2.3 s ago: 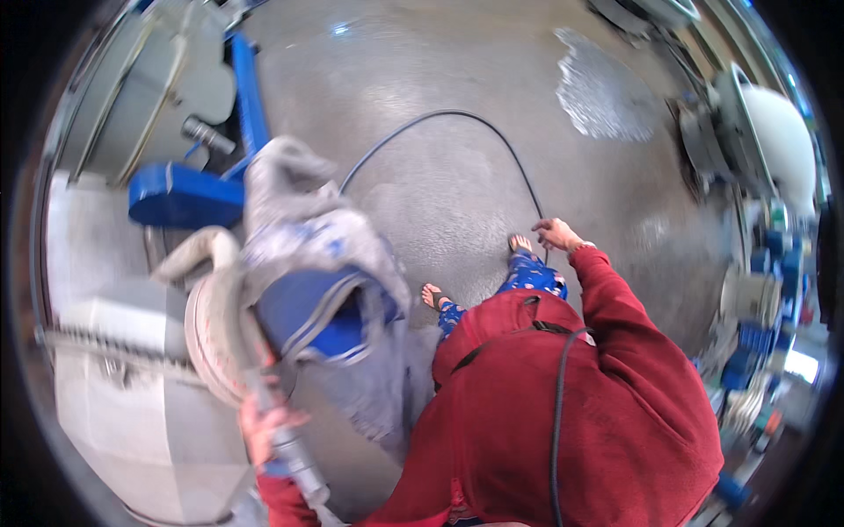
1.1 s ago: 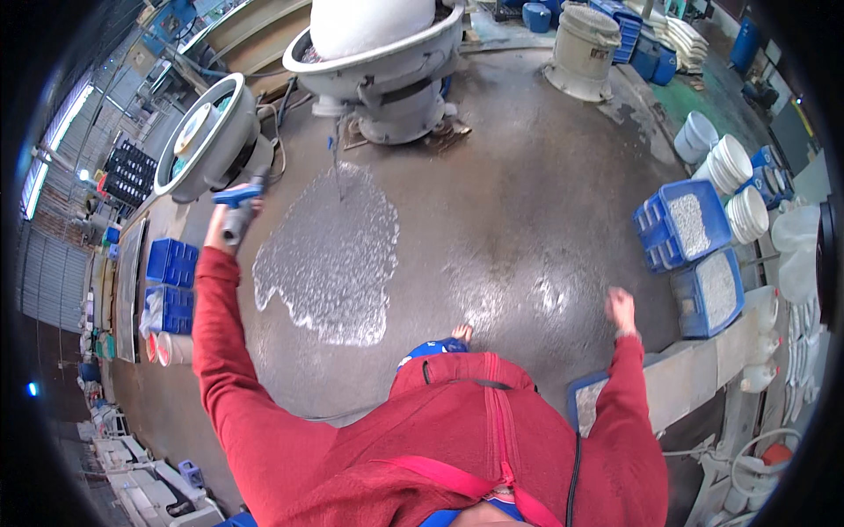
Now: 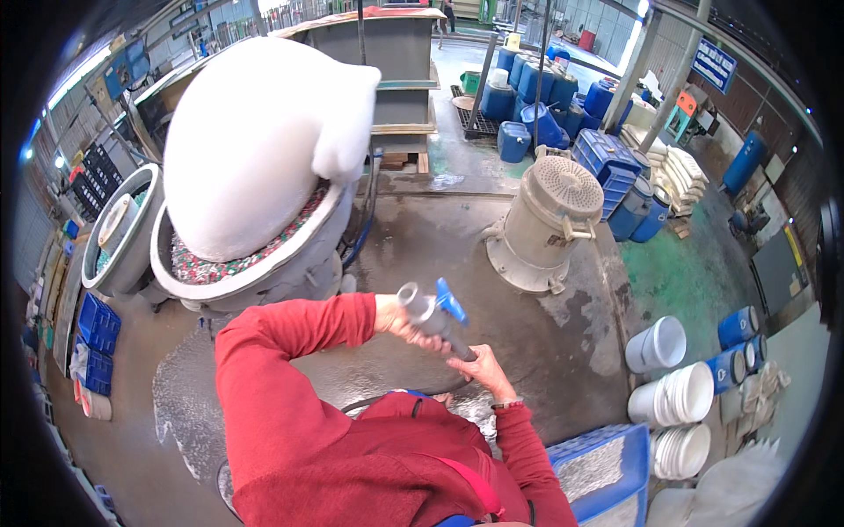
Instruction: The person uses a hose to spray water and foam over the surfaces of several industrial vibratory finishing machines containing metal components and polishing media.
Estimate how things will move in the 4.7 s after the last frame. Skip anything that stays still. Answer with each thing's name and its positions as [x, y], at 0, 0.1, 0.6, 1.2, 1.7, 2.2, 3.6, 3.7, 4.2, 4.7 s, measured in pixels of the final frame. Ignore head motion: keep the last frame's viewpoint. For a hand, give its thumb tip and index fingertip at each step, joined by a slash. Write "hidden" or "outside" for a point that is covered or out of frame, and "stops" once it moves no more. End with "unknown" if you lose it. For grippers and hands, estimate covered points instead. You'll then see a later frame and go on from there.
dark hose with gray nozzle and blue valve: [442, 329] [481, 279] [487, 155] [414, 112] [379, 91] [386, 73] [380, 101] [379, 99] [364, 79] [354, 71]
left hand: [452, 309]/[457, 332] [476, 248]/[479, 282] [487, 131]/[477, 122] [401, 95]/[396, 90] [430, 99]/[422, 106] [429, 82]/[430, 91] [409, 90]/[413, 98] [410, 88]/[414, 90] [401, 79]/[407, 82] [392, 76]/[397, 81]
right hand: [450, 363]/[457, 365] [480, 320]/[486, 330] [492, 180]/[494, 185] [437, 128]/[432, 128] [400, 88]/[384, 91] [368, 62]/[365, 70] [368, 102]/[363, 110] [363, 105]/[361, 111] [349, 78]/[344, 85] [342, 63]/[328, 72]

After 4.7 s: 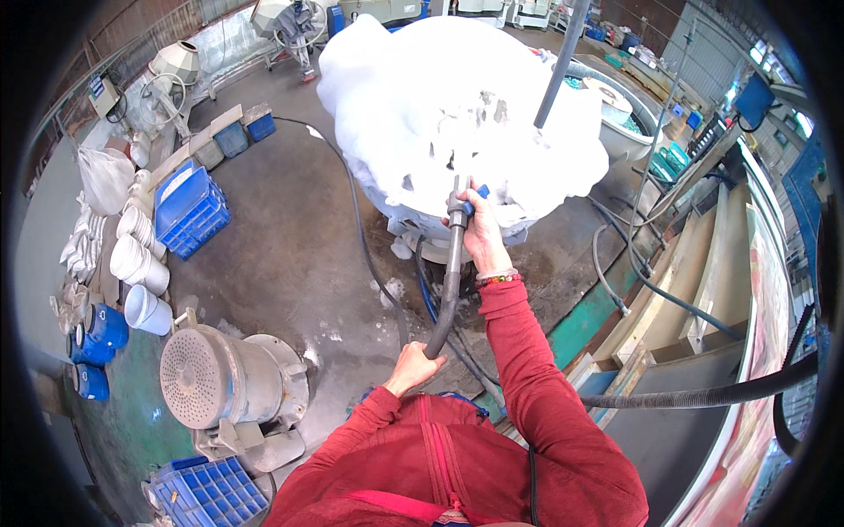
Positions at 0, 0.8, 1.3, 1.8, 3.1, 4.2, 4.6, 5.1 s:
dark hose with gray nozzle and blue valve: [458, 237] [487, 262] [500, 262] [528, 246] [396, 204] [489, 163] [509, 160] [496, 165]
left hand: [444, 358]/[431, 363] [433, 355]/[427, 351] [456, 368]/[444, 360] [480, 346]/[467, 342] [383, 306]/[374, 312] [442, 212]/[441, 231] [469, 206]/[465, 223] [473, 214]/[470, 233]
right hand: [462, 195]/[469, 178] [511, 225]/[507, 227] [518, 236]/[516, 216] [545, 208]/[546, 204] [403, 162]/[407, 160] [505, 140]/[508, 142] [526, 141]/[526, 144] [506, 147]/[508, 142]

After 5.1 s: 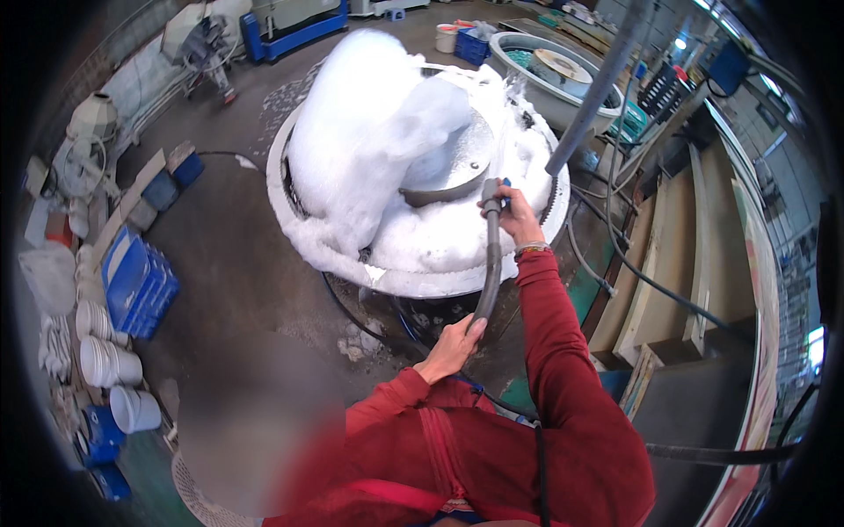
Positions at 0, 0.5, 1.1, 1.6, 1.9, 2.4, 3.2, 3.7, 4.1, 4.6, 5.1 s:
dark hose with gray nozzle and blue valve: [493, 229] [412, 223] [447, 193] [446, 203] [371, 258] [362, 221] [308, 217] [355, 268] [335, 338] [300, 343] [440, 372]
left hand: [482, 321]/[478, 336] [455, 325]/[448, 333] [469, 297]/[458, 305] [471, 301]/[460, 312] [429, 339]/[427, 358] [402, 337]/[395, 350] [345, 337]/[342, 350] [343, 358]/[336, 366] [302, 423]/[292, 430] [302, 437]/[293, 450] [407, 464]/[396, 464]
right hand: [497, 192]/[495, 181] [400, 184]/[396, 174] [444, 154]/[443, 150] [443, 164]/[439, 164] [355, 227]/[353, 225] [356, 180]/[357, 174] [306, 175]/[312, 163] [369, 226]/[371, 228] [350, 307]/[358, 302] [302, 309]/[308, 301] [457, 332]/[468, 312]

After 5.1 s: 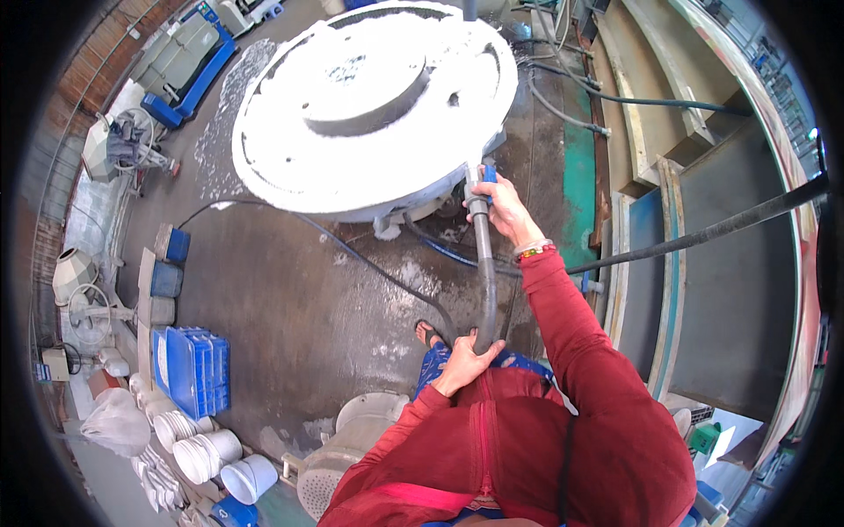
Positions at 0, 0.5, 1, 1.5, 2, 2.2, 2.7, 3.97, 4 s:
dark hose with gray nozzle and blue valve: [481, 232] [537, 178] [545, 121] [544, 70] [560, 121] [546, 150] [532, 149] [526, 84] [531, 83]
left hand: [501, 342]/[492, 350] [568, 287]/[553, 301] [592, 214]/[581, 229] [606, 134]/[603, 150] [599, 150]/[590, 156] [586, 176]/[582, 177] [571, 171]/[565, 169] [546, 109]/[543, 108] [549, 110]/[546, 108]
right hand: [475, 188]/[476, 170] [529, 139]/[523, 123] [533, 91]/[524, 84] [529, 44]/[515, 41] [546, 109]/[542, 112] [532, 142]/[527, 145] [515, 137]/[509, 146] [562, 237]/[572, 232] [562, 237]/[572, 233]

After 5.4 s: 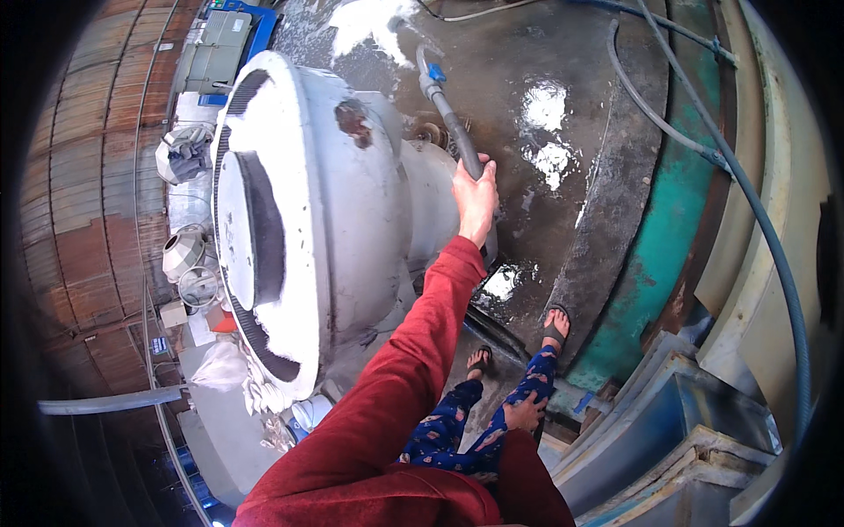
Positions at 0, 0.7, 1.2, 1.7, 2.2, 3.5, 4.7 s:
dark hose with gray nozzle and blue valve: [446, 112] [448, 325] [352, 407] [322, 412] [278, 410] [222, 356] [225, 342]
left hand: [494, 163]/[486, 163] [465, 358]/[461, 357] [361, 412]/[360, 414] [334, 429]/[334, 424] [286, 424]/[293, 421] [226, 366]/[231, 359] [228, 350]/[232, 347]
right hand: [507, 406]/[536, 393] [495, 404]/[521, 392] [508, 435]/[510, 429] [446, 436]/[460, 432] [421, 415]/[429, 411] [379, 409]/[381, 404] [296, 434]/[300, 430]

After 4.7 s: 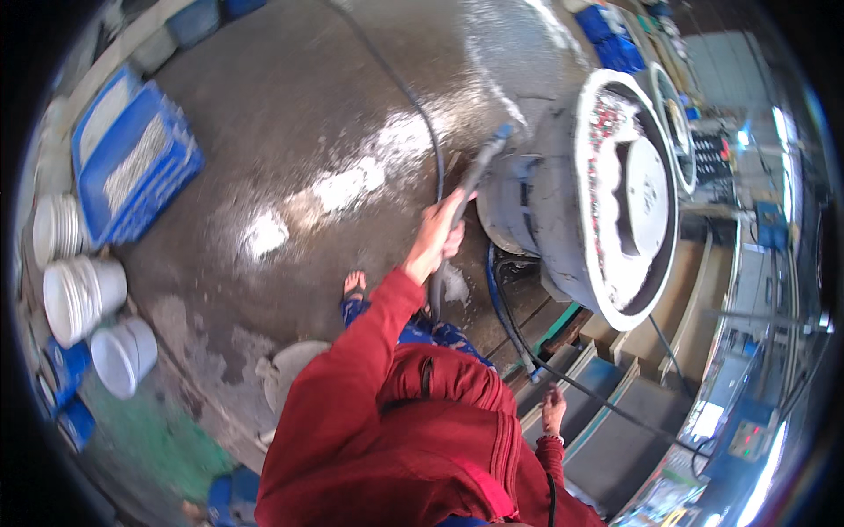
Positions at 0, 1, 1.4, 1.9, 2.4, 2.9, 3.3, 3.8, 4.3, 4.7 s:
dark hose with gray nozzle and blue valve: [476, 171] [619, 302] [627, 337] [641, 278] [663, 217] [673, 217] [634, 272] [632, 348] [643, 358] [643, 364]
left hand: [459, 193]/[476, 198] [598, 374]/[591, 340] [617, 392]/[609, 370] [620, 352]/[620, 323] [643, 301]/[645, 271] [650, 285]/[644, 264] [629, 331]/[628, 306] [615, 396]/[621, 374] [621, 410]/[624, 392] [616, 420]/[621, 396]
right hand: [549, 391]/[550, 382] [629, 269]/[624, 265] [631, 313]/[627, 305] [649, 246]/[644, 241] [669, 184]/[662, 177] [681, 193]/[678, 188] [634, 248]/[626, 244] [639, 329]/[633, 319] [653, 339]/[651, 325] [654, 345]/[654, 328]

